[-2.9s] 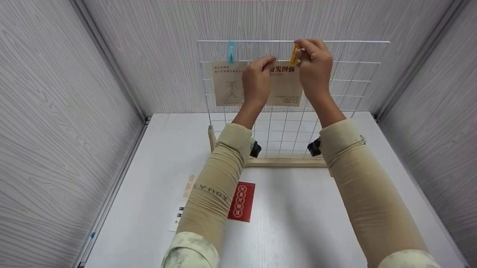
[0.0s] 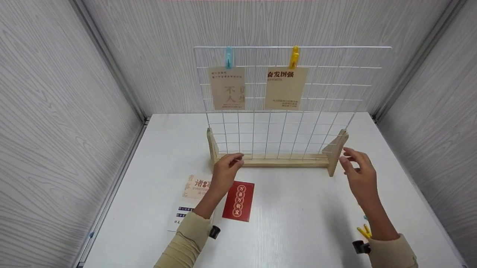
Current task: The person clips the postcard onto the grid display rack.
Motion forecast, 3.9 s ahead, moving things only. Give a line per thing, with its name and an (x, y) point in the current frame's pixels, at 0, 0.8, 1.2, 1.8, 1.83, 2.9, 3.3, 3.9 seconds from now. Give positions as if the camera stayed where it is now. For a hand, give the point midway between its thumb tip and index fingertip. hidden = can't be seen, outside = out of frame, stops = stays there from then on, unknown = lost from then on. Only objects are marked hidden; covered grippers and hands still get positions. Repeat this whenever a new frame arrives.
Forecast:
red postcard: (238, 201) (238, 201) (238, 201) (238, 201) (238, 201) (241, 204) (240, 203) (248, 198)
yellow clothespin: (365, 233) (365, 233) (364, 231) (362, 228) (362, 228) (359, 227) (357, 224) (350, 219)

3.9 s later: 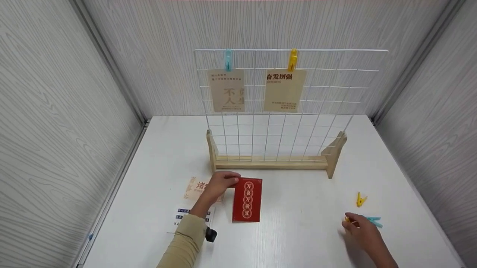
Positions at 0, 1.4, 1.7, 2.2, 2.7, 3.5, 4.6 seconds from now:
red postcard: (247, 199) (280, 187) (285, 180) (296, 165) (313, 148) (329, 124) (339, 93)
yellow clothespin: (349, 220) (336, 191) (336, 180) (335, 163) (340, 146) (350, 116) (365, 73)
left hand: (236, 173) (268, 159) (273, 154) (284, 139) (297, 125) (318, 99) (331, 68)
right hand: (340, 214) (327, 187) (329, 176) (330, 160) (335, 141) (347, 107) (365, 60)

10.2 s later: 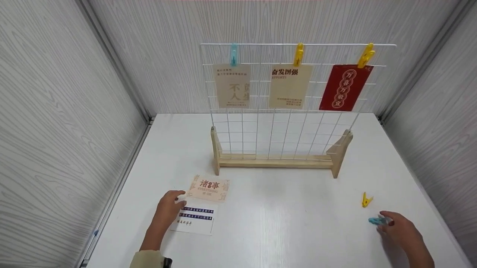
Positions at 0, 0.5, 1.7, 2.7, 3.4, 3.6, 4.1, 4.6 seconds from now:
white postcard with blue stripes: (194, 218) (194, 219) (203, 221) (224, 200) (243, 181) (245, 178) (247, 165) (249, 155)
blue clothespin: (378, 221) (377, 222) (368, 211) (342, 195) (299, 176) (289, 171) (274, 153) (265, 141)
left hand: (183, 193) (181, 201) (185, 196) (203, 178) (222, 162) (225, 158) (227, 147) (229, 138)
right hand: (375, 218) (373, 220) (369, 205) (343, 184) (297, 166) (288, 160) (272, 146) (264, 135)

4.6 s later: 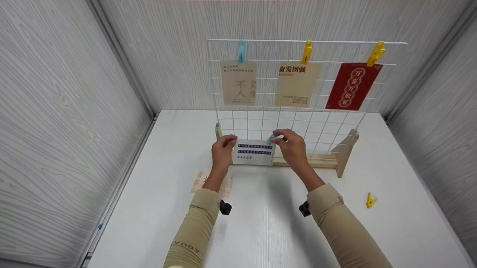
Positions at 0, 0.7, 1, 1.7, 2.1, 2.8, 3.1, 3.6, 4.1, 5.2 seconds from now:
white postcard with blue stripes: (254, 153) (253, 144) (253, 140) stops
blue clothespin: (270, 139) (262, 130) (262, 128) (259, 128) stops
left hand: (233, 135) (233, 129) (232, 126) (233, 126) (234, 126) (233, 127) (234, 128) (230, 131) (223, 146) (199, 166)
right hand: (269, 133) (258, 124) (256, 123) (254, 123) (253, 122) (252, 120) (253, 121) (271, 125) (305, 141) (366, 181)

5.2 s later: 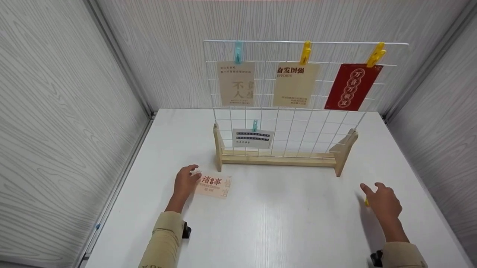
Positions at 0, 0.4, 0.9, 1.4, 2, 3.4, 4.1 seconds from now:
peach postcard with red lettering: (212, 185) (212, 185) (212, 185) (213, 185) (209, 190) (231, 188) (256, 183)
yellow clothespin: (367, 202) hidden hidden hidden hidden (351, 190) (335, 179)
left hand: (197, 166) (197, 167) (198, 168) (200, 169) (193, 168) (212, 167) (231, 166)
right hand: (365, 181) (363, 182) (358, 184) (357, 186) (360, 192) (347, 184) (328, 175)

